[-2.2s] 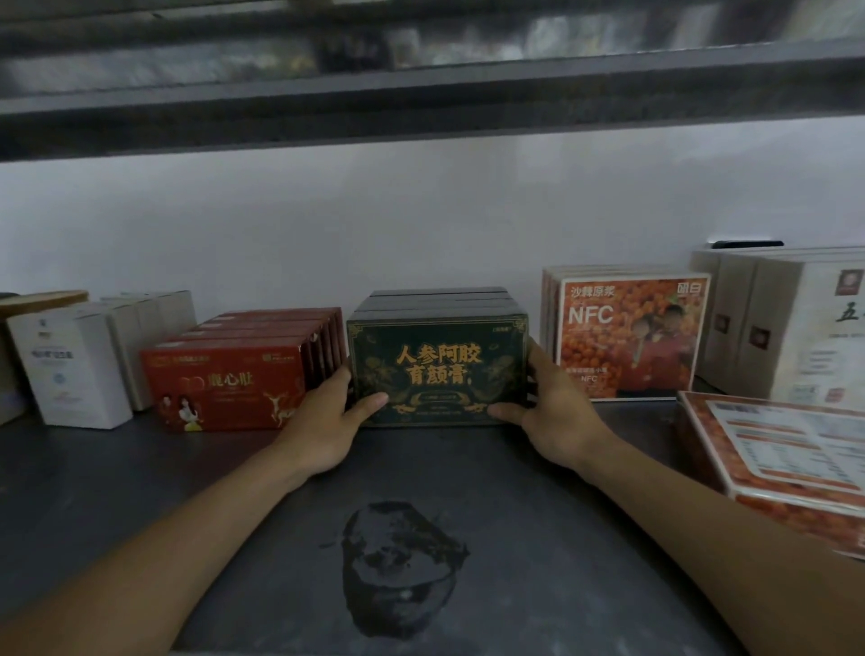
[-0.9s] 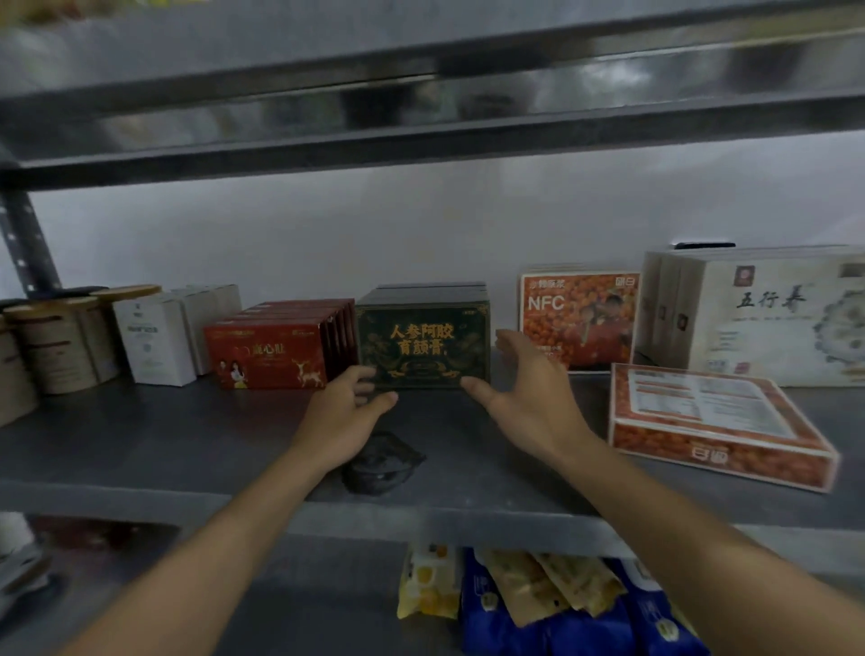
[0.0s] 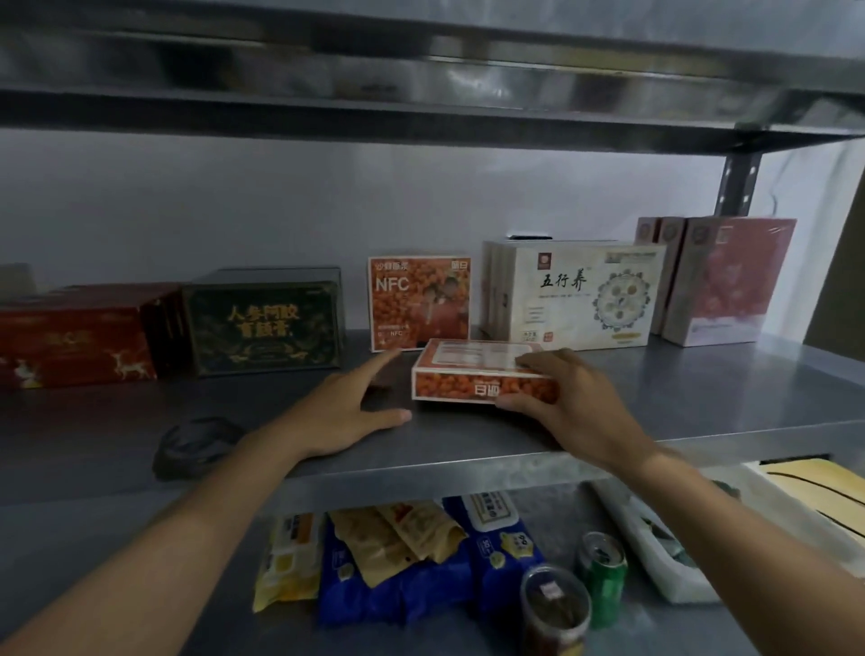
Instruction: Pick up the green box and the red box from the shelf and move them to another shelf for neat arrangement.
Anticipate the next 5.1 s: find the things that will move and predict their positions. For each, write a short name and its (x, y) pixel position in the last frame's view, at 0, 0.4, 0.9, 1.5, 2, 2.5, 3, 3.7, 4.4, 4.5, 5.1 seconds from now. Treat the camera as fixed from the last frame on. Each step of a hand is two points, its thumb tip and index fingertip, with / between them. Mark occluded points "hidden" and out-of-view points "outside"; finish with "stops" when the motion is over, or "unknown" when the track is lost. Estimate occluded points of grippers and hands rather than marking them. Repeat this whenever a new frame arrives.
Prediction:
orange NFC juice box: (484, 372) (444, 345) (434, 322) (427, 317) (426, 315) (426, 314) stops
left hand: (415, 411)/(406, 340) (386, 367)/(388, 329) (382, 307)/(387, 307) (398, 339)/(386, 297) (397, 341)/(380, 292) (398, 342)/(380, 291) (392, 344)/(381, 293) stops
right hand: (498, 399)/(516, 362) (462, 349)/(486, 326) (473, 328)/(488, 306) (459, 351)/(474, 311) (460, 359)/(471, 322) (463, 357)/(475, 319) (463, 350)/(469, 322) (459, 349)/(465, 321) (466, 337)/(466, 320) stops

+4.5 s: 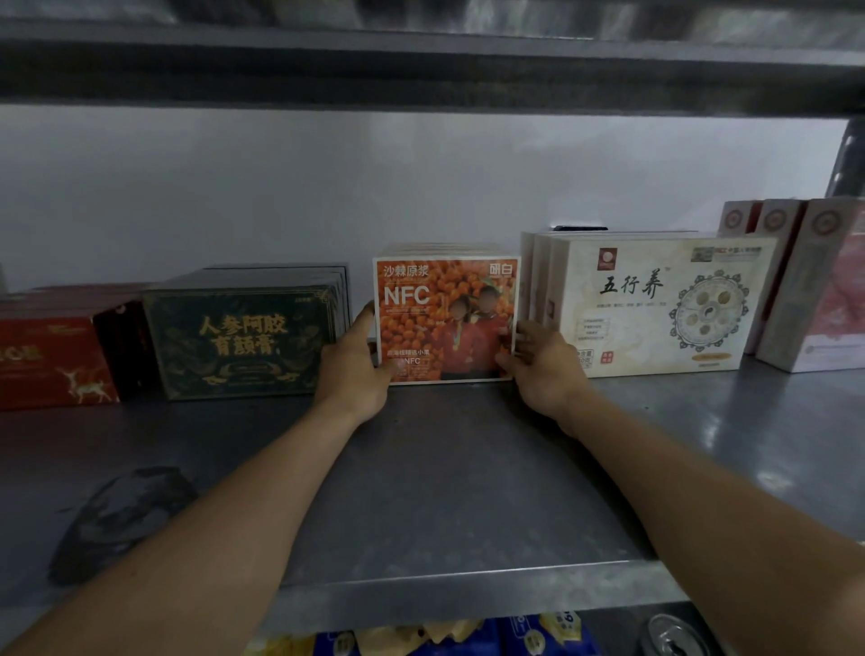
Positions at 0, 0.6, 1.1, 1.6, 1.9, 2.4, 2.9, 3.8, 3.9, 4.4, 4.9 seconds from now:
left hand: (402, 361)/(388, 304) (402, 360)/(387, 305) (403, 360)/(390, 315) (393, 386)/(363, 357) outside/(150, 582) unknown
right hand: (499, 356)/(501, 333) (499, 354)/(502, 329) (494, 353)/(508, 331) (504, 368)/(535, 340) outside/(392, 536) outside unknown

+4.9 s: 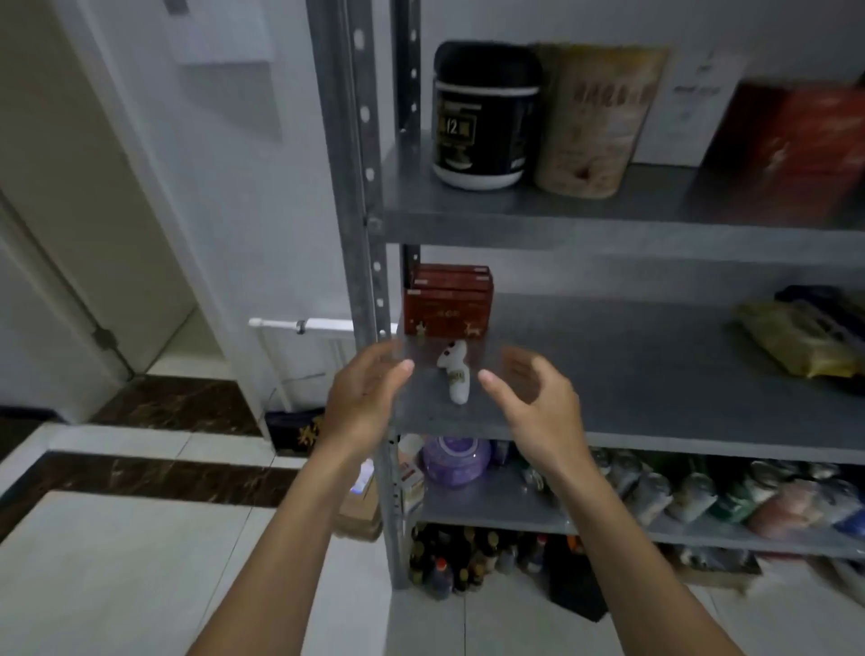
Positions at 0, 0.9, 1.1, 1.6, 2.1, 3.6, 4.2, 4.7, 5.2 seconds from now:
black jar with white bands: (484, 116) (491, 108) (490, 110) (530, 114) (527, 118) (532, 118) (531, 122) (531, 121) (525, 117)
black jar with white bands: hidden outside outside outside (488, 30) (477, 67) (478, 74) (472, 81) (483, 46)
left hand: (408, 358)/(407, 340) (501, 133)/(470, 60) (505, 156)/(458, 63) (469, 124)/(460, 83) (474, 95)/(431, 72) (486, 122)/(449, 45) (488, 122)/(448, 34) (487, 116)/(441, 35) (476, 138)/(462, 68)
right hand: (482, 372)/(497, 350) (527, 120)/(527, 105) (527, 111)/(536, 94) (517, 110)/(551, 90) (524, 117)/(558, 93) (529, 116)/(564, 89) (528, 121)/(565, 91) (526, 121)/(563, 92) (524, 117)/(545, 84)

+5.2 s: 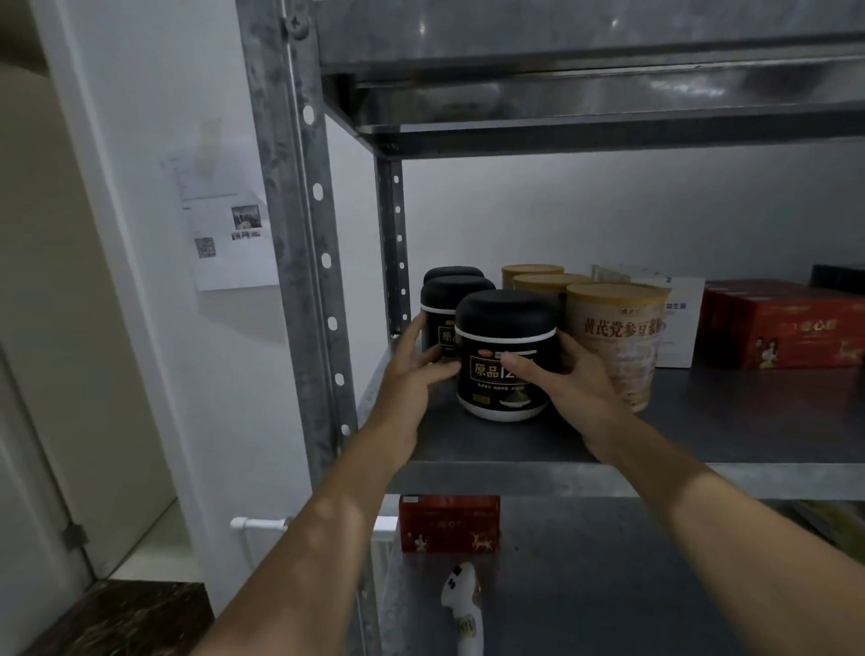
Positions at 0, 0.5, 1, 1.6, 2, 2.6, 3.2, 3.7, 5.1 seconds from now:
black jar with white bands: (506, 354) (468, 354) (462, 354) (462, 355) (466, 363) stops
beige soy milk powder can with yellow lid: (546, 291) (546, 291) (546, 291) (546, 291) (546, 291) (546, 291) (545, 274) (564, 287) (555, 308)
left hand: (459, 372)/(440, 315) (473, 398)/(415, 311) (470, 388)/(421, 310) (471, 378)/(419, 305) (474, 308)/(457, 265) (522, 278)/(513, 251) (523, 292)/(532, 268) (513, 295)/(527, 274) (515, 288)/(527, 278)
right hand: (504, 358)/(521, 321) (496, 360)/(504, 337) (482, 377)/(496, 338) (484, 376)/(494, 336) (517, 324)/(523, 292) (544, 252)/(563, 256) (537, 275)/(556, 270) (543, 271)/(568, 275) (546, 277)/(559, 283)

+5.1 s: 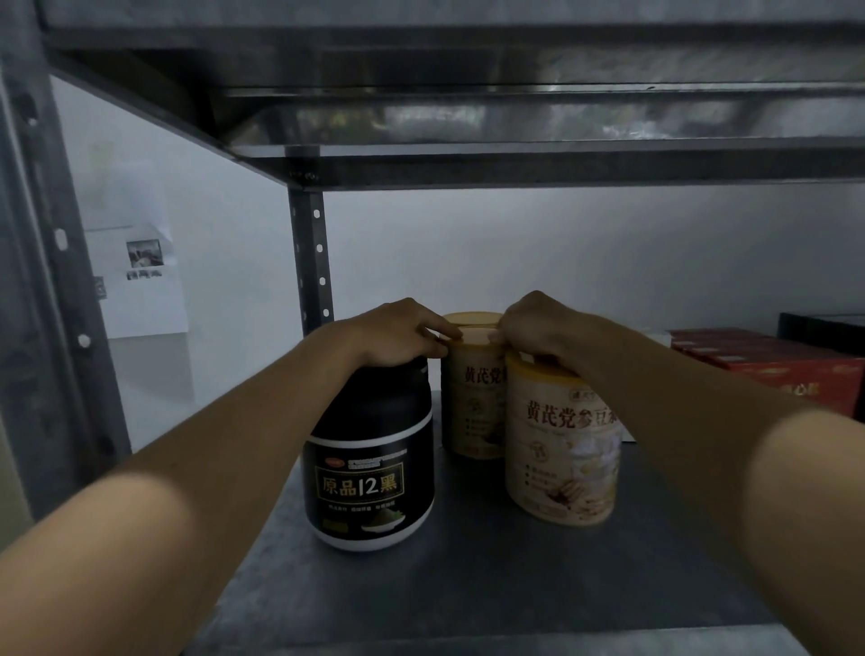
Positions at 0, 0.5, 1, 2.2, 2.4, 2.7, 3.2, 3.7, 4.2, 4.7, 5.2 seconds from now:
beige soy milk powder can with yellow lid: (564, 440) (564, 440) (564, 440) (571, 435) (557, 438) (524, 448) (522, 448) (519, 442) stops
beige soy milk powder can with yellow lid: (480, 395) (483, 395) (483, 393) (514, 344) stops
left hand: (447, 349)/(463, 334) (449, 351)/(467, 332) (448, 352)/(468, 333) (488, 377)/(499, 335) (517, 400)/(517, 340) (515, 426)/(523, 356) (524, 425)/(532, 356) (510, 419)/(521, 352) (500, 415)/(530, 353) (503, 413)/(533, 356) (508, 412)/(541, 353)
right hand: (486, 333)/(503, 339) (511, 337)/(501, 334) (517, 329)/(505, 331) (556, 344)/(588, 340) (560, 343)/(593, 340) (562, 346)/(538, 358) (568, 378)/(539, 375) (562, 391)/(544, 379) (554, 392)/(541, 383) (552, 394)/(549, 381) (555, 395)/(552, 384)

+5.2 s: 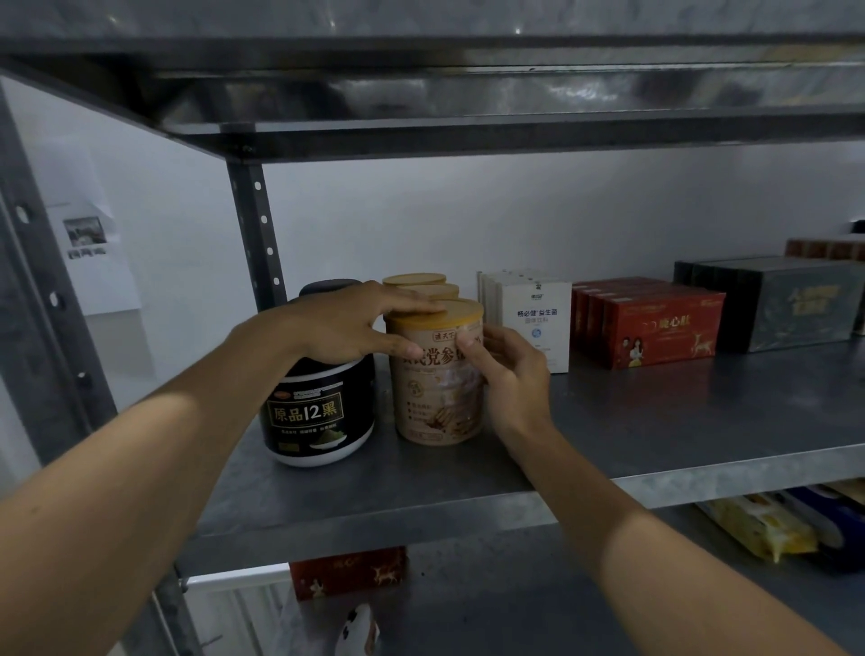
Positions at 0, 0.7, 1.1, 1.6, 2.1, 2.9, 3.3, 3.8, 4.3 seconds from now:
left hand: (425, 348)/(453, 300) (436, 338)/(450, 303) (474, 269)/(472, 266) (528, 301)/(510, 251) (518, 304)/(504, 253) (518, 313)/(503, 271) (514, 315)/(505, 271) (515, 315)/(508, 269) (514, 318)/(510, 265)
right hand: (463, 332)/(466, 326) (465, 331)/(466, 326) (520, 296)/(533, 278) (533, 307)/(569, 244) (533, 371)/(547, 282) (532, 374)/(537, 299) stops

